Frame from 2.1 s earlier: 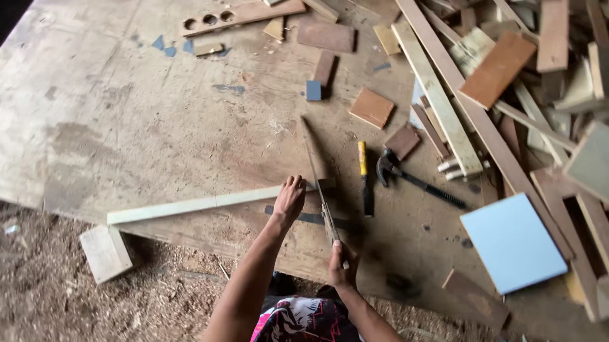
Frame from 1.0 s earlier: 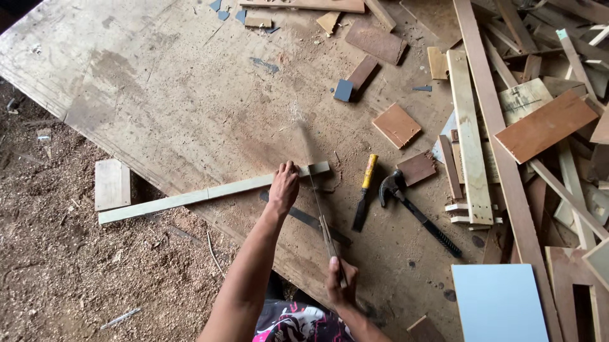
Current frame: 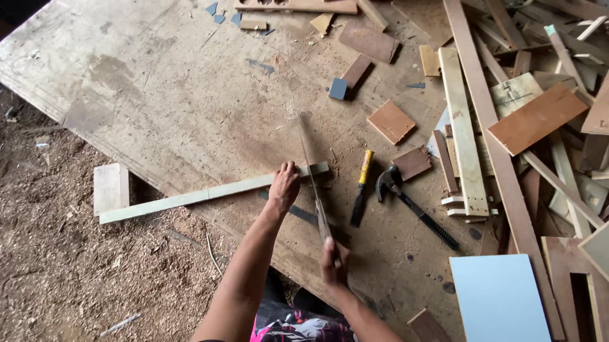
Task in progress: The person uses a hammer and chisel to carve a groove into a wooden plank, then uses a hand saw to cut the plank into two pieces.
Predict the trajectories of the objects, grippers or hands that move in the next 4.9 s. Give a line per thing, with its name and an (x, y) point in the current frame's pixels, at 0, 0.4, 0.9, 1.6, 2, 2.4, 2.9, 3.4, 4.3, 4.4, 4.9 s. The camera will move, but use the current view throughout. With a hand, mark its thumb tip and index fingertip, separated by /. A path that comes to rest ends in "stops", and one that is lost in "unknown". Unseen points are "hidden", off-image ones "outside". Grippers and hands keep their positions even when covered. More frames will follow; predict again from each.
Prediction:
hand saw with wooden handle: (316, 195) (318, 195) (317, 189) (326, 217) (328, 231) (328, 234) (325, 224) (330, 247) (328, 226) (326, 215) (332, 248)
left hand: (295, 183)/(297, 173) (296, 179)/(297, 171) (295, 178)/(296, 170) (297, 178)/(297, 168) (298, 174)/(297, 167) stops
right hand: (331, 239)/(329, 252) (331, 243)/(328, 259) (332, 243)/(328, 257) (340, 273)/(336, 285) (343, 280)/(344, 298) (347, 286)/(347, 290) (346, 287)/(342, 297) (352, 287)/(350, 293) (351, 295)/(346, 305) (348, 289)/(344, 301) (351, 294)/(349, 296)

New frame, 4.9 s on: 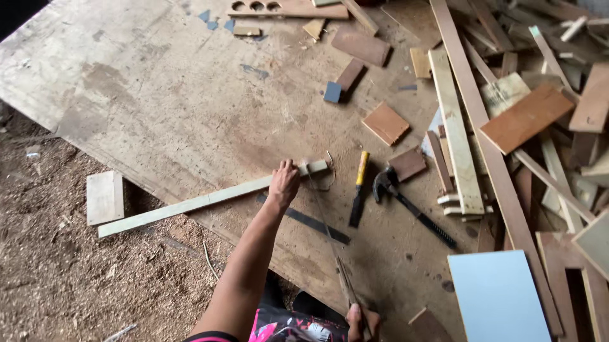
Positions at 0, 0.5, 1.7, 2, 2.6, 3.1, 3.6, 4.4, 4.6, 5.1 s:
hand saw with wooden handle: (334, 249) (326, 218) (338, 253) (335, 243) (329, 224) (340, 251) (334, 226) (332, 212) (330, 214) (343, 227)
right hand: (354, 294)/(353, 296) (350, 287)/(348, 298) (354, 294)/(353, 302) (360, 300)/(360, 303) (357, 286)/(354, 290) (360, 290)/(359, 286) (362, 274)/(358, 292) (359, 266)/(356, 283) (355, 271)/(354, 286) (373, 283)/(369, 299)

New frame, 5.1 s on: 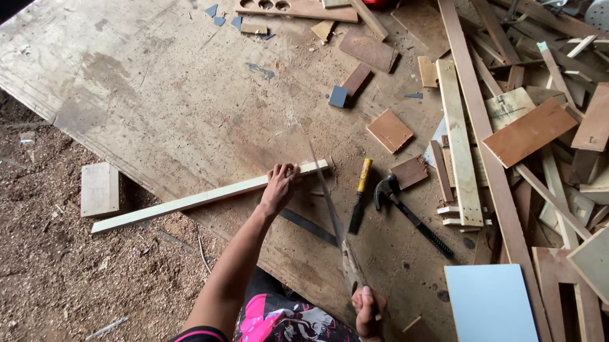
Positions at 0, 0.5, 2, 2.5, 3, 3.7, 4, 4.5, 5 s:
long pale wooden plank: (210, 196) (213, 201) (225, 178) (202, 190) (184, 194) (172, 203) (169, 202) stops
hand saw with wooden handle: (339, 231) (345, 220) (307, 208) (290, 225) (258, 215) (212, 202) (200, 200) (204, 201) (206, 203)
left hand: (294, 182)/(296, 166) (252, 189)/(243, 185) (224, 183)/(222, 172) (208, 192)/(203, 185) (176, 198)/(174, 212) (181, 206)/(169, 226) (180, 205)/(167, 225) stops
right hand: (367, 288)/(362, 304) (375, 281)/(369, 297) (351, 262)/(353, 280) (337, 264)/(342, 281) (310, 240)/(319, 255) (262, 224)/(275, 238) (251, 222)/(267, 234) stops

